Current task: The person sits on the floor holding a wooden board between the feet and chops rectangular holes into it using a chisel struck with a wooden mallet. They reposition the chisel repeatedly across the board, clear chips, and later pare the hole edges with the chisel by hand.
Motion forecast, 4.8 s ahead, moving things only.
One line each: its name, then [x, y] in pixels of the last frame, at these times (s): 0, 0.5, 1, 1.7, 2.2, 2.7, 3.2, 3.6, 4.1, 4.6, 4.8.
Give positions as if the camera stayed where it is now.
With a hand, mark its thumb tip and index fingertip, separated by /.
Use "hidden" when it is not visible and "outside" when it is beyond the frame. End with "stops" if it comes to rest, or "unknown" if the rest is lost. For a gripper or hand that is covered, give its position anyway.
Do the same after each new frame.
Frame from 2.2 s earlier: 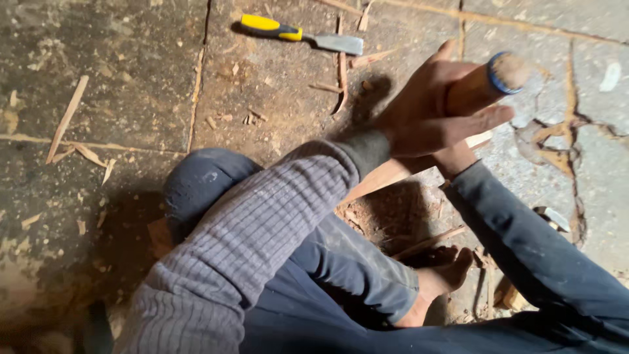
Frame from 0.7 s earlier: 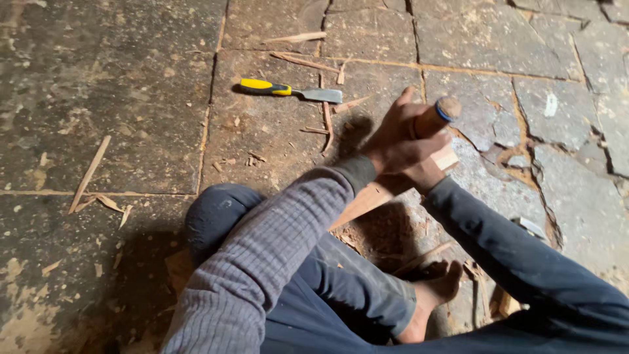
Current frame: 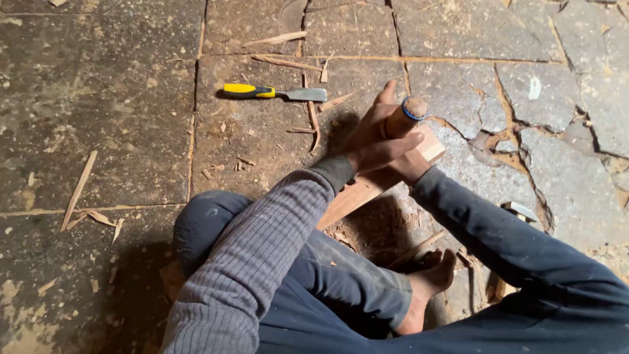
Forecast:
wooden-handled chisel with blue ring: [390, 131] [383, 137] [372, 155] [364, 87] [391, 129] [389, 118] [398, 119] [392, 135] [381, 132] [376, 146] [380, 146]
dark wooden club mallet: hidden hidden [449, 173] [467, 207] [470, 205] [530, 248] [505, 178] [482, 114] hidden hidden hidden
left hand: [418, 140]/[400, 138] [411, 143]/[406, 128] [402, 163]/[396, 159] [402, 76]/[383, 91] [432, 126]/[422, 127] [443, 119]/[443, 118] [447, 119]/[428, 123] [431, 137]/[405, 144] [411, 140]/[395, 143] [402, 148]/[394, 142] [406, 150]/[397, 147]
right hand: [368, 160]/[370, 145] [370, 153]/[367, 137] [451, 246]/[456, 218] [446, 265]/[451, 267] [453, 267]/[457, 265] [489, 261]/[496, 257] [379, 152]/[381, 139] [457, 190]/[468, 167] [374, 137]/[375, 120] [371, 151]/[370, 128] [365, 148]/[362, 121]

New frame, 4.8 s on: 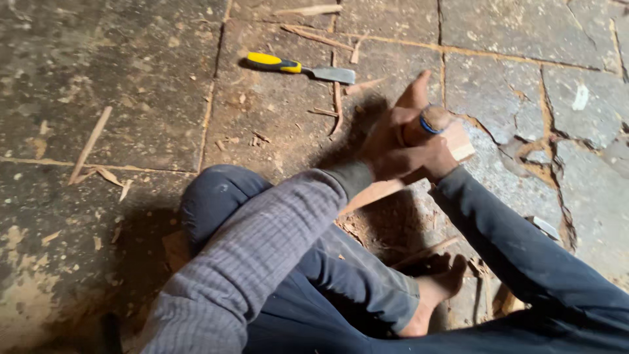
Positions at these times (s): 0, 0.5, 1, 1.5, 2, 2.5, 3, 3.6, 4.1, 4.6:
wooden-handled chisel with blue ring: [408, 138] [406, 130] [399, 103] [457, 123] [462, 105] [463, 106] [475, 104] [473, 101] [482, 103] [454, 106]
dark wooden club mallet: hidden [501, 225] [504, 225] [505, 214] [503, 209] [502, 208] [505, 206] [505, 205] [508, 205] hidden
left hand: [437, 145]/[426, 141] [442, 146]/[423, 147] [451, 104]/[432, 111] [490, 141]/[475, 133] [496, 111]/[481, 107] [504, 115]/[491, 104] [505, 103]/[495, 100] [508, 110]/[497, 98] [515, 108]/[502, 104] [507, 124]/[483, 116]
right hand: [390, 138]/[390, 109] [465, 286]/[475, 273] [461, 289]/[469, 279] [460, 287]/[469, 275] [461, 280]/[468, 269] [459, 276]/[468, 267] [462, 275]/[471, 265] [465, 277]/[472, 268] [468, 277]/[475, 268] [492, 224]/[498, 214]

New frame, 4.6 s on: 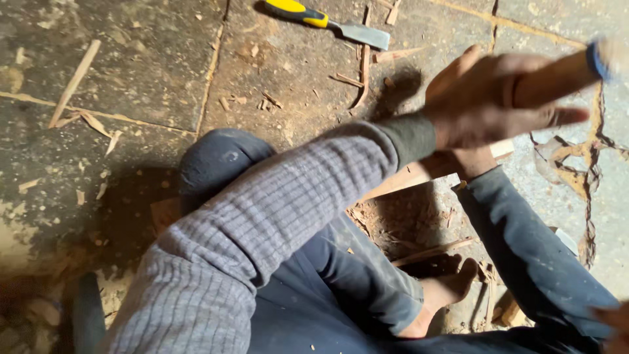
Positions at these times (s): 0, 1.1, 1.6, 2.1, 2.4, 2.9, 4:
wooden-handled chisel with blue ring: [511, 94] [478, 105] [467, 99] [471, 100] [466, 116] [462, 112] [450, 116]
dark wooden club mallet: hidden hidden outside [570, 96] [561, 96] [547, 96] hidden
left hand: [576, 127]/[543, 111] [529, 131]/[499, 124] [517, 118]/[487, 111] [515, 122]/[494, 115] [509, 124]/[492, 117] [485, 139]/[476, 130] [483, 141]/[481, 125]
right hand: [522, 237]/[533, 227] [424, 120]/[430, 103] [448, 150]/[461, 123] [438, 144]/[458, 114] [434, 149]/[452, 118] [500, 192]/[538, 158] [419, 139]/[424, 114]

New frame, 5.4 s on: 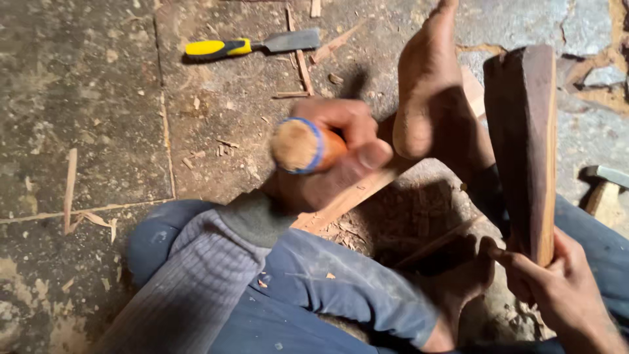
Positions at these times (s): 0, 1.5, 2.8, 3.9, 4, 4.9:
wooden-handled chisel with blue ring: [329, 149] [288, 108] [364, 113] [385, 105] [385, 100] [375, 123]
dark wooden club mallet: [526, 157] [516, 160] outside hidden hidden [595, 79]
left hand: [380, 162]/[350, 166] [287, 59]/[289, 98] [441, 94]/[405, 115] [445, 112]/[423, 107] [439, 117]/[420, 105] [410, 136]/[402, 135]
right hand: [505, 254]/[513, 243] [496, 257]/[512, 251] [617, 250]/[545, 284] [466, 13]/[419, 92] [496, 25]/[420, 105] [498, 252]/outside

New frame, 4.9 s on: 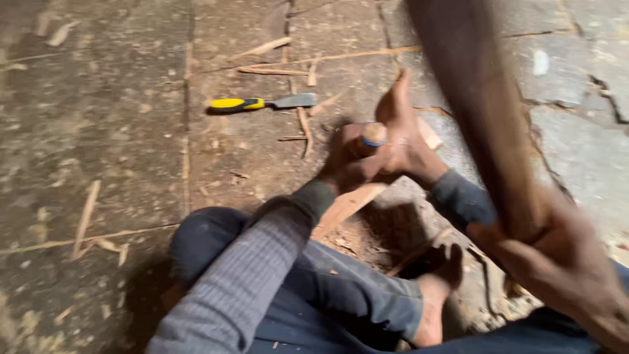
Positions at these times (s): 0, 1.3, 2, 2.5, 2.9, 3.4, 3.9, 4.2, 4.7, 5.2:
wooden-handled chisel with blue ring: [361, 149] [355, 146] [367, 142] [368, 144] [360, 163] [316, 103] [421, 187] [462, 207] [467, 196] [437, 137]
dark wooden club mallet: [482, 113] hidden hidden hidden [490, 176] [513, 190] [506, 180] [509, 173] [505, 162] [554, 197]
left hand: [385, 156]/[380, 158] [394, 139]/[381, 147] [403, 142]/[397, 140] [404, 145]/[396, 151] [404, 158]/[398, 158] [377, 107]/[370, 122] [470, 187]/[459, 182] [501, 205]/[504, 189] [499, 189]/[506, 174] [491, 126]/[473, 124]
right hand: [449, 218]/[518, 162] [363, 151]/[444, 89] [372, 149]/[436, 89] [370, 126]/[436, 78] [494, 250]/[498, 236] [485, 254]/[494, 257] [486, 256]/[490, 256] [494, 257]/[497, 245] [497, 257]/[499, 251] [513, 240]/[517, 245]

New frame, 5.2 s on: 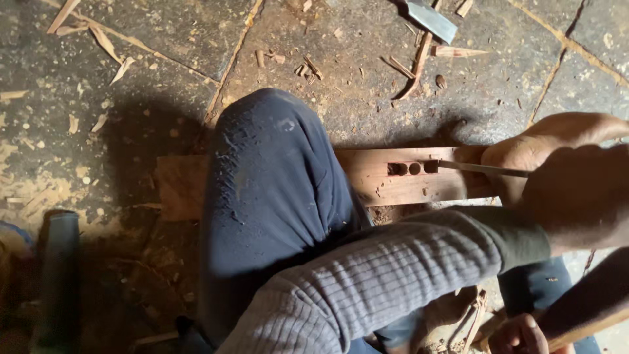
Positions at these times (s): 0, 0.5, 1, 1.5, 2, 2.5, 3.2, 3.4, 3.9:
wooden-handled chisel with blue ring: [565, 180] [572, 165] [572, 170] [600, 204] [572, 208] [558, 202] [570, 170] [569, 172] [552, 174]
left hand: outside/[626, 197] outside outside outside outside [625, 240]/outside outside [623, 191]/outside [604, 175]/[627, 138]
right hand: [518, 304]/[517, 309] [534, 257]/[536, 261] [534, 186]/[538, 187] [535, 162]/[540, 160] [533, 168]/[539, 163] [529, 163]/[538, 156] [518, 145]/[527, 135] [514, 145]/[524, 133] [499, 147]/[508, 132]

